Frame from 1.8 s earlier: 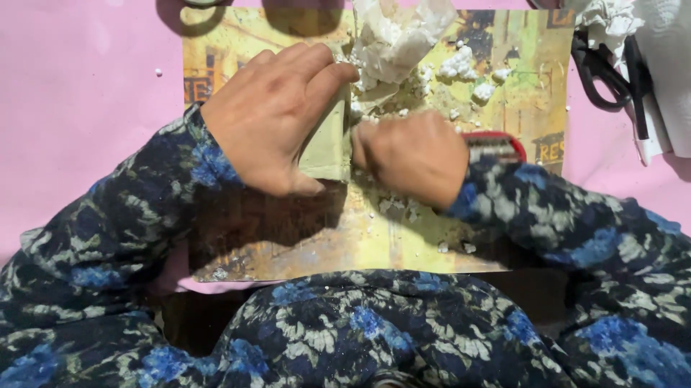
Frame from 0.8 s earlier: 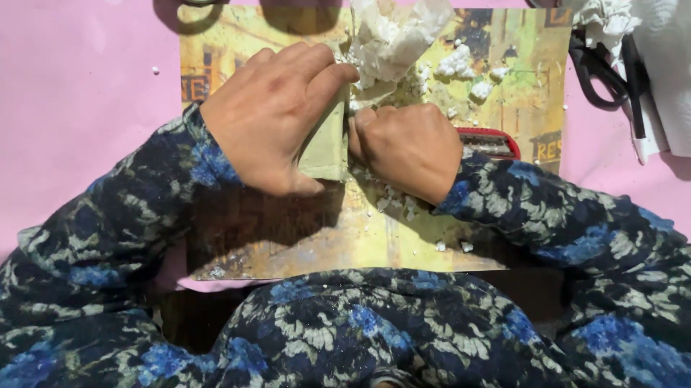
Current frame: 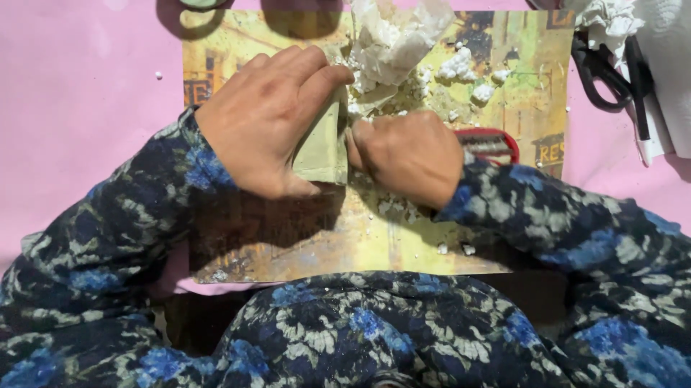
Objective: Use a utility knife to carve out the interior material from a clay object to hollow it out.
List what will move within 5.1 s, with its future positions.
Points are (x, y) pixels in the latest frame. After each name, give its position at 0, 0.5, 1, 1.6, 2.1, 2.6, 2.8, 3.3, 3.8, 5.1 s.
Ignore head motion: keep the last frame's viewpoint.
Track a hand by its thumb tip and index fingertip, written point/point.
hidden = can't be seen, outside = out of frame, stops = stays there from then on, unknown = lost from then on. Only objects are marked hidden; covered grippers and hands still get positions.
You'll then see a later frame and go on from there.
pale green hollow clay block: (322, 142) (323, 141) (320, 142) (322, 144) (321, 141) (321, 142) (320, 141) (310, 136) (299, 133) (307, 140)
red utility knife: (472, 144) (468, 139) (466, 140) (465, 157) (470, 151) (472, 151) (468, 150) (509, 133) hidden (468, 134)
left hand: (331, 190)/(341, 71) (321, 187)/(341, 69) (322, 187)/(340, 73) (320, 186)/(343, 72) (328, 189)/(340, 71) (325, 188)/(342, 71) (327, 188)/(342, 71) (318, 188)/(333, 67) (286, 185)/(327, 65) (319, 192)/(332, 69)
right hand: (357, 142)/(373, 144) (355, 134)/(376, 140) (354, 128)/(374, 134) (357, 150)/(370, 154) (357, 154)/(371, 153) (360, 157)/(371, 158) (355, 151)/(368, 151) (372, 122)/(404, 140) (427, 129)/(425, 119) (346, 161)/(382, 148)

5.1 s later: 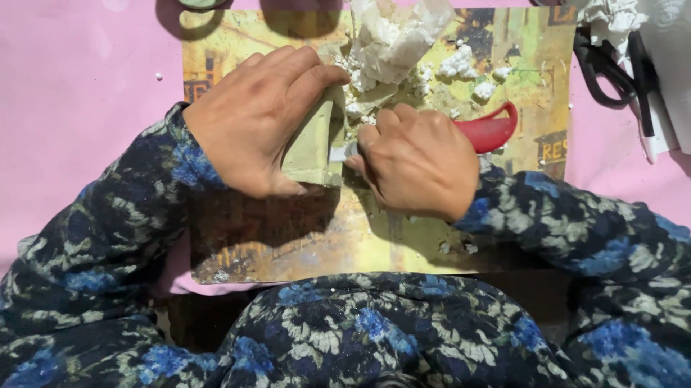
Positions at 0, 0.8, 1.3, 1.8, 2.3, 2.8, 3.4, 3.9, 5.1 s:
red utility knife: (473, 135) (469, 117) (475, 131) (470, 128) (474, 128) (472, 132) (475, 128) (472, 128) (484, 112)
right hand: (351, 161)/(387, 148) (350, 137)/(383, 124) (353, 151)/(388, 142) (349, 150)/(382, 139) (351, 148)/(386, 145) (352, 148)/(384, 146) (351, 152)/(384, 141) (348, 150)/(384, 145) (355, 136)/(394, 142)

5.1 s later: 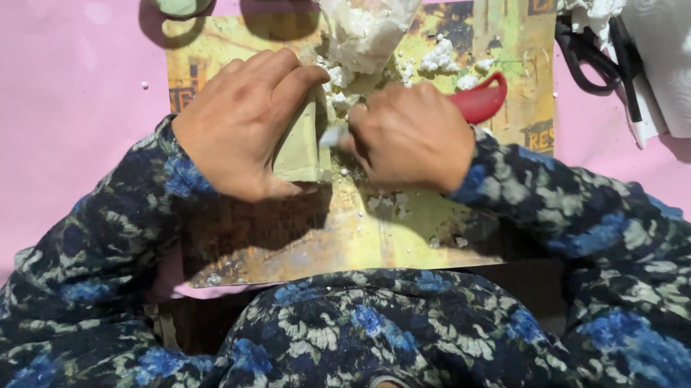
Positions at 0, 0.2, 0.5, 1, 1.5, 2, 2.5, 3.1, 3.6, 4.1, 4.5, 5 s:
pale green hollow clay block: (301, 138) (304, 138) (303, 135) (302, 136) (304, 135) (302, 136) (301, 144) (333, 124) (286, 131) (296, 140) (296, 132) (306, 137)
red utility knife: (468, 106) (456, 97) (451, 108) (451, 111) (449, 95) (448, 107) (526, 112) (541, 123) (530, 104) (526, 123) (505, 125) (493, 129)
left hand: (310, 188)/(318, 71) (306, 185)/(318, 70) (303, 183)/(317, 68) (306, 183)/(316, 71) (303, 182)/(317, 69) (307, 183)/(315, 67) (279, 191)/(303, 77) (308, 155)/(320, 87) (254, 182)/(282, 65) (275, 196)/(288, 78) (290, 186)/(286, 66) (302, 186)/(305, 67)
right hand: (341, 136)/(381, 140) (338, 138)/(374, 136) (339, 153)/(373, 144) (335, 150)/(368, 142) (334, 132)/(365, 123) (332, 149)/(366, 139) (388, 147)/(431, 153) (403, 137)/(420, 132) (387, 144)/(435, 134) (392, 143)/(417, 140) (379, 133)/(391, 126) (372, 142)/(390, 137)

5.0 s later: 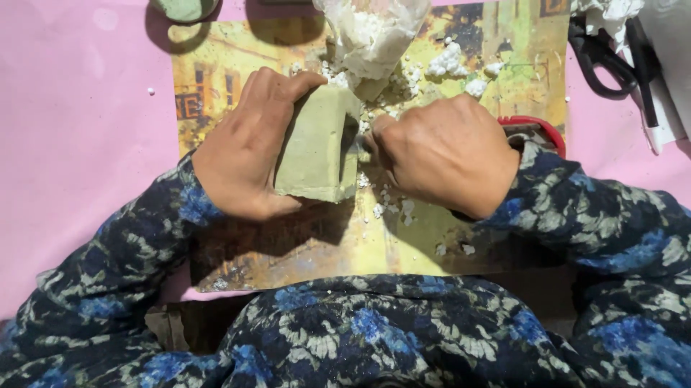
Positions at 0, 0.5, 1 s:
red utility knife: (513, 131) (499, 136) (493, 134)
right hand: (385, 146)/(404, 141) (369, 149)/(396, 153) (373, 139)/(393, 147)

